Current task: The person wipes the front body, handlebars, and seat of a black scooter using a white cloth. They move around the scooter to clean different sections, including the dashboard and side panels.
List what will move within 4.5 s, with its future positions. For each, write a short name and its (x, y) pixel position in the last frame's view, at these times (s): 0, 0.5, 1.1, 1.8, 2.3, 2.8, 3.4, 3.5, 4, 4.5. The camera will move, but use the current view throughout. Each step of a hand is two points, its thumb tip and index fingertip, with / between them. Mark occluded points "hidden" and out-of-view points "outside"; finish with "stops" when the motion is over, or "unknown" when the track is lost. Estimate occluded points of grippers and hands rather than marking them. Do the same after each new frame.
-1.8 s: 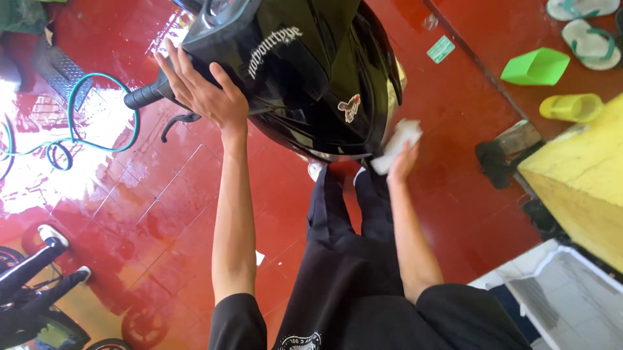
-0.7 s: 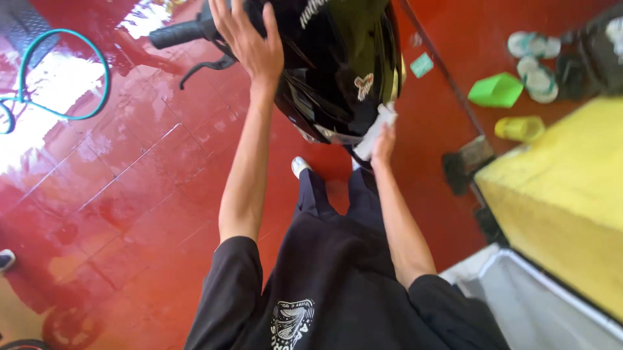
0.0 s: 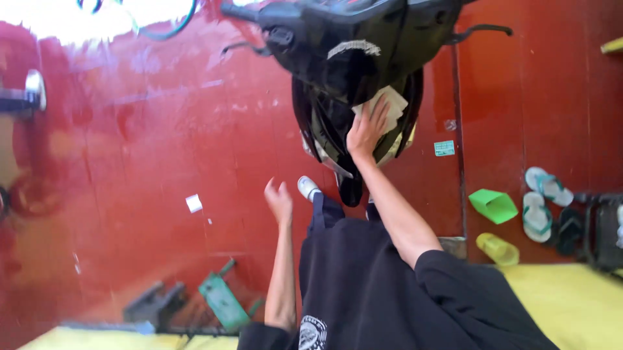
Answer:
white cloth: (383, 107) (356, 124) (303, 101) (295, 99) (328, 120) (291, 93) (311, 154) (299, 144) (325, 78) (334, 120)
left hand: (285, 186)/(275, 181) (345, 129)/(331, 121) (304, 94)/(280, 96) (312, 91)/(292, 79) (346, 120)/(330, 99) (313, 78)/(296, 63) (304, 148)/(301, 137) (294, 144)/(288, 133) (339, 84)/(343, 60) (336, 124)/(329, 102)
right hand: (358, 113)/(364, 100) (356, 148)/(349, 124) (352, 104)/(342, 86) (332, 60)/(326, 31) (333, 65)/(326, 34) (332, 64)/(324, 33) (343, 162)/(340, 142) (346, 163)/(343, 142) (372, 146)/(376, 127) (384, 94)/(377, 79)

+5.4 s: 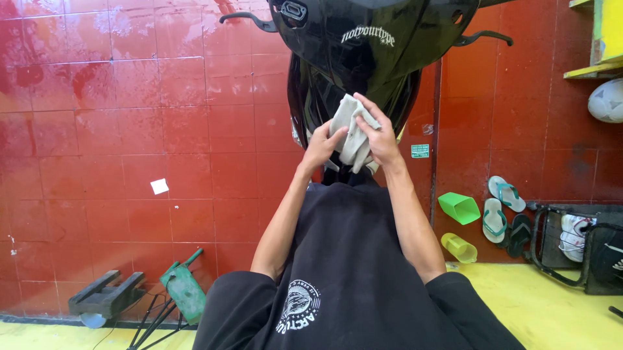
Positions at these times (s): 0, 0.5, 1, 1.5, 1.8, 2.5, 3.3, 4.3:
white cloth: (353, 131) (386, 54) (380, 56) (354, 106) (354, 169) (410, 81) (402, 85) (390, 102)
left hand: (348, 130)/(346, 127) (356, 87)/(351, 78) (342, 109)/(335, 88) (327, 123)/(325, 110) (323, 145)/(330, 134) (339, 108)/(324, 94) (326, 116)/(310, 106) (359, 119)/(360, 111)
right hand: (352, 120)/(354, 95) (405, 37)/(412, 11) (345, 56)/(394, 26) (339, 113)/(356, 89) (375, 157)/(362, 152) (394, 82)/(413, 63) (387, 91)/(407, 77) (388, 109)/(395, 90)

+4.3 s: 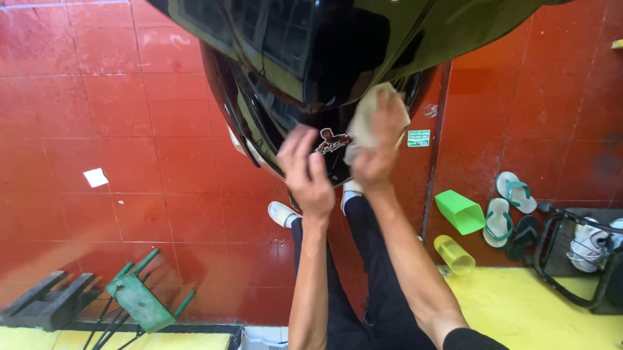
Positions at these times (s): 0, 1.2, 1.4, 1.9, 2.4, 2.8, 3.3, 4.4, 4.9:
white cloth: (376, 119) (375, 147) (373, 166) (318, 177) (306, 125) (258, 94) hidden hidden (279, 187)
left hand: (316, 151)/(319, 135) (357, 163)/(366, 147) (363, 182)/(371, 170) (316, 175)/(297, 150) (346, 122)/(291, 114) (283, 95)/(234, 91) unknown
right hand: (372, 132)/(387, 97) (385, 143)/(392, 141) (377, 173)/(387, 165) (341, 158)/(340, 159) (354, 121)/(355, 105) (346, 118)/(353, 94) (351, 122)/(356, 97) (361, 119)/(364, 98) (363, 115)/(367, 94)

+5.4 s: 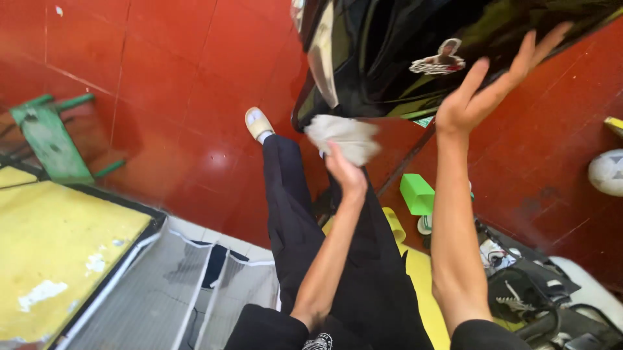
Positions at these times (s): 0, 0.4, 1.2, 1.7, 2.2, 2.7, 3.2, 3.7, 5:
white cloth: (343, 138) (338, 77) (480, 94) (521, 110) (509, 135) (522, 126) (502, 100) (488, 82) hidden
left hand: (330, 141)/(341, 134) (354, 102)/(328, 84) (469, 126)/(468, 90) (500, 148)/(535, 104) (497, 121)/(493, 116) (527, 164)/(556, 148) (429, 20)/outside (385, 20)/outside (362, 25)/outside
right hand: (484, 56)/(527, 31) (481, 121)/(465, 105) (547, 139)/(543, 122) (526, 150)/(523, 119) (550, 130)/(540, 108) (558, 164)/(552, 128) unknown

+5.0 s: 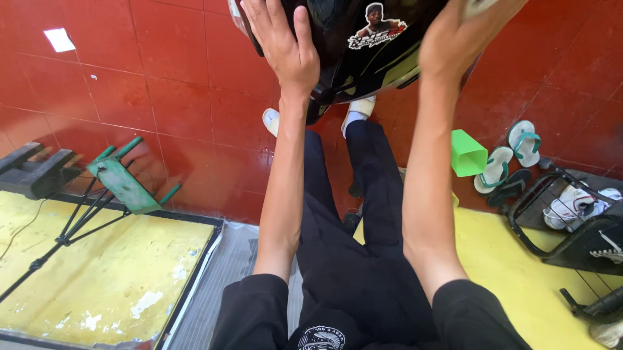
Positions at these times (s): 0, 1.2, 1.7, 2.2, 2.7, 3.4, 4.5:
white cloth: hidden (464, 35) (330, 127) (451, 74) (348, 116) (247, 88) (243, 91)
left hand: (301, 8)/outside (317, 97)/(292, 73) (306, 99)/(292, 73) (306, 100)/(293, 75) (310, 108)/(299, 87) (251, 96)/(234, 84) (258, 106)/(241, 97)

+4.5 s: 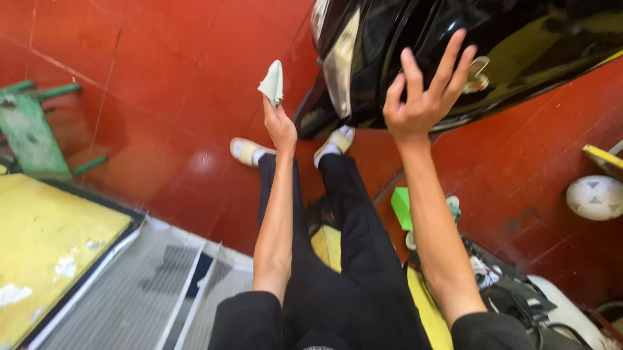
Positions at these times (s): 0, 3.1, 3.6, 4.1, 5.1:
white cloth: (273, 84) (317, 131) (307, 146) (307, 151) (356, 160)
left hand: (281, 104)/(268, 88) (325, 152)/(334, 140) (310, 162)/(321, 150) (305, 167)/(317, 155) (331, 136)/(321, 117)

